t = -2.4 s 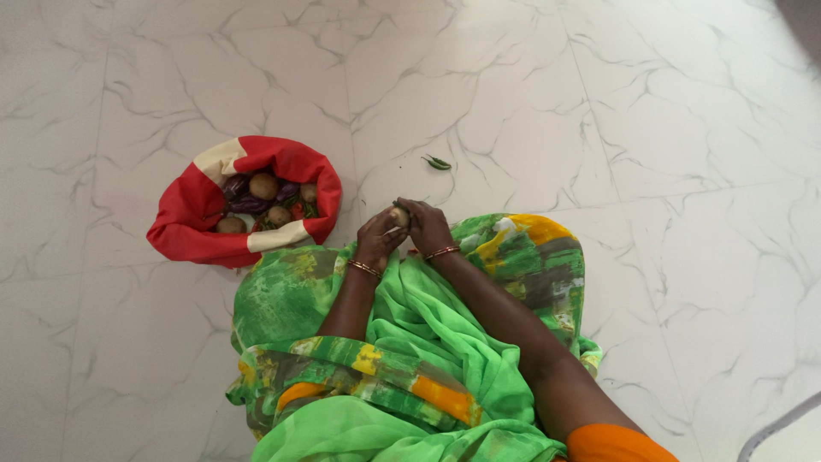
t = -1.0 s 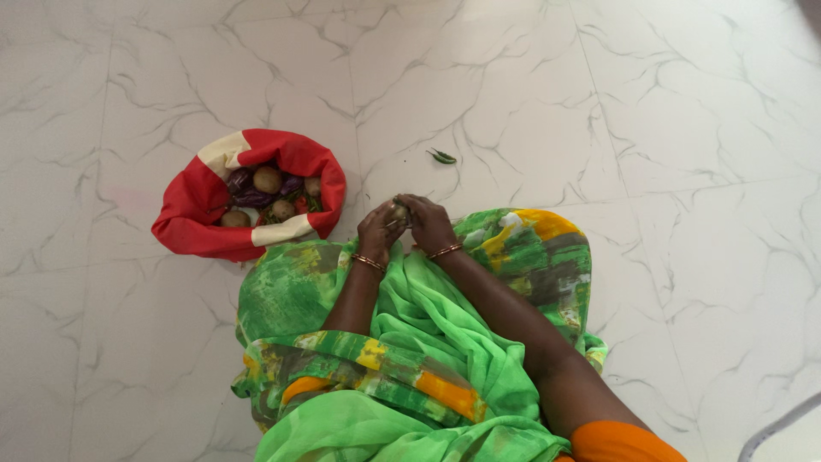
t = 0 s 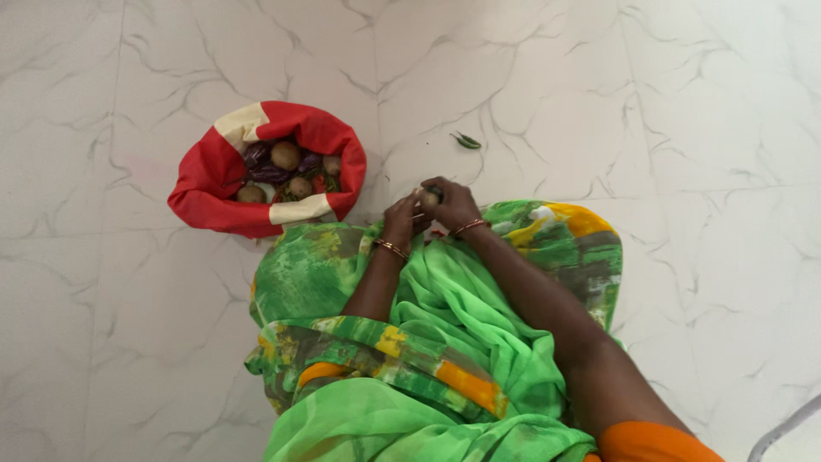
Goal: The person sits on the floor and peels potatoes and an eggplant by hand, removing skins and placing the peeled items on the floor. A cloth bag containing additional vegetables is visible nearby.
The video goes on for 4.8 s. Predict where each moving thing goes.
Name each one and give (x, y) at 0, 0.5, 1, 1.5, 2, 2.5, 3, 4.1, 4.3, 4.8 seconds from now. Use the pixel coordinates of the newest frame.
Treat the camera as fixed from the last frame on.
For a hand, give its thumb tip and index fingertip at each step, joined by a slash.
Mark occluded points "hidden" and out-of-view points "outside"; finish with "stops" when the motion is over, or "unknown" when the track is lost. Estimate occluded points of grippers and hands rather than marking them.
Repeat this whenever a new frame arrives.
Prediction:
small light brown potato: (428, 199) (439, 154) (432, 145) (429, 157) stops
dark green scrub pad: (434, 190) (438, 174) (443, 159) (448, 143) (473, 180) (455, 201) (449, 202) (449, 180) (428, 187) (435, 190)
left hand: (416, 192)/(424, 196) (420, 191)/(423, 189) (425, 187)/(430, 187) (421, 185)/(425, 185) (302, 141)/(304, 140) (337, 184)/(321, 169) (329, 183)/(318, 180) (377, 174)/(378, 170) (414, 196)/(415, 190) (416, 191)/(413, 187)
right hand: (422, 200)/(427, 183) (435, 157)/(440, 144) (442, 166)/(424, 146) (451, 146)/(443, 127) (476, 187)/(467, 174) (458, 204)/(452, 193) (451, 205)/(446, 197) (448, 184)/(443, 170) (431, 195)/(421, 181) (428, 196)/(424, 188)

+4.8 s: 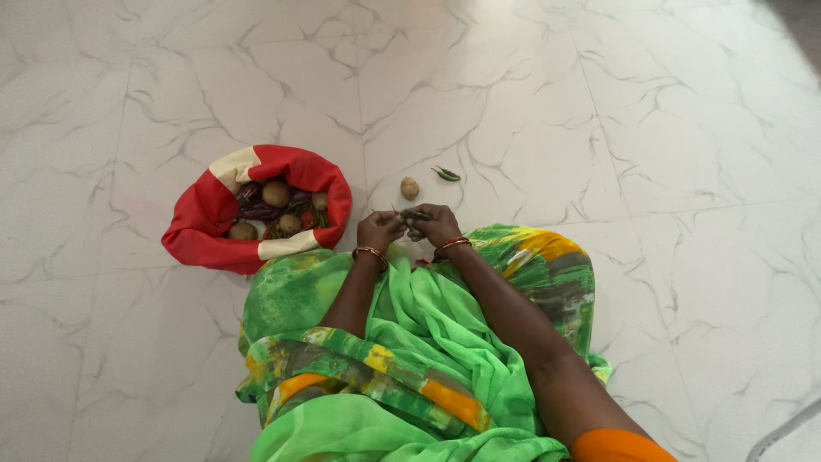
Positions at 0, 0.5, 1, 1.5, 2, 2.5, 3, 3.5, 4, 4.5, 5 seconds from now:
right hand: (410, 220)/(406, 213) (423, 216)/(417, 206) (407, 223)/(399, 209) (410, 222)/(406, 214) (416, 216)/(411, 212) (408, 213)/(400, 211) (409, 218)/(403, 216) (418, 217)/(413, 213) (406, 216)/(399, 216) (404, 223)/(400, 226) (427, 203)/(421, 202)

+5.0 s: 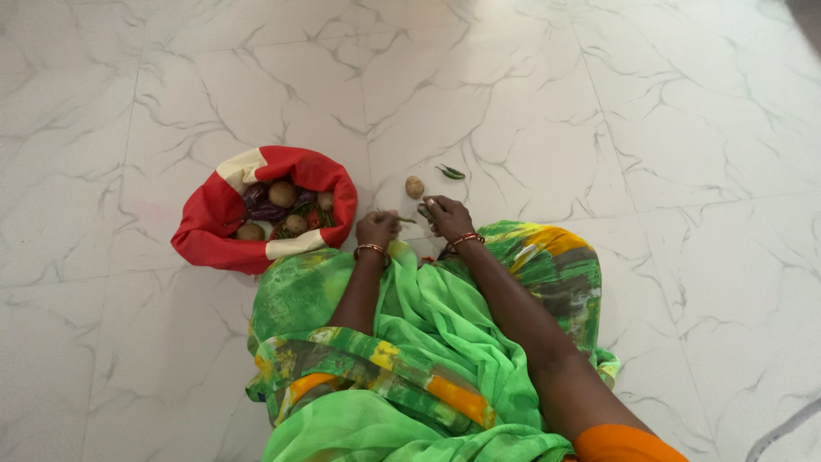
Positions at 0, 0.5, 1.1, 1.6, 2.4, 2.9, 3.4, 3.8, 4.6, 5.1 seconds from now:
dark green scrub pad: (425, 212) (416, 219) (407, 228) (413, 224) (410, 219) (423, 212) (500, 172) (480, 177) (466, 170) (430, 202)
curved green chili: (405, 219) (399, 218) (401, 217) (403, 216) (402, 221) (409, 217) (487, 175) (467, 183) stops
left hand: (394, 212)/(393, 217) (401, 217)/(399, 220) (389, 209)/(389, 214) (403, 218)/(403, 218) (395, 217)/(394, 219) (393, 214)/(391, 217) (405, 228)/(404, 230) (409, 232)/(408, 233) (313, 219)/(307, 225) (314, 215)/(308, 220)
right hand: (430, 202)/(424, 201) (405, 220)/(406, 218) (413, 228)/(410, 230) (416, 217)/(407, 217) (407, 225)/(406, 226) (417, 218)/(417, 214) (493, 180)/(491, 182) (473, 185)/(476, 190) (463, 180)/(460, 179) (423, 208)/(428, 208)

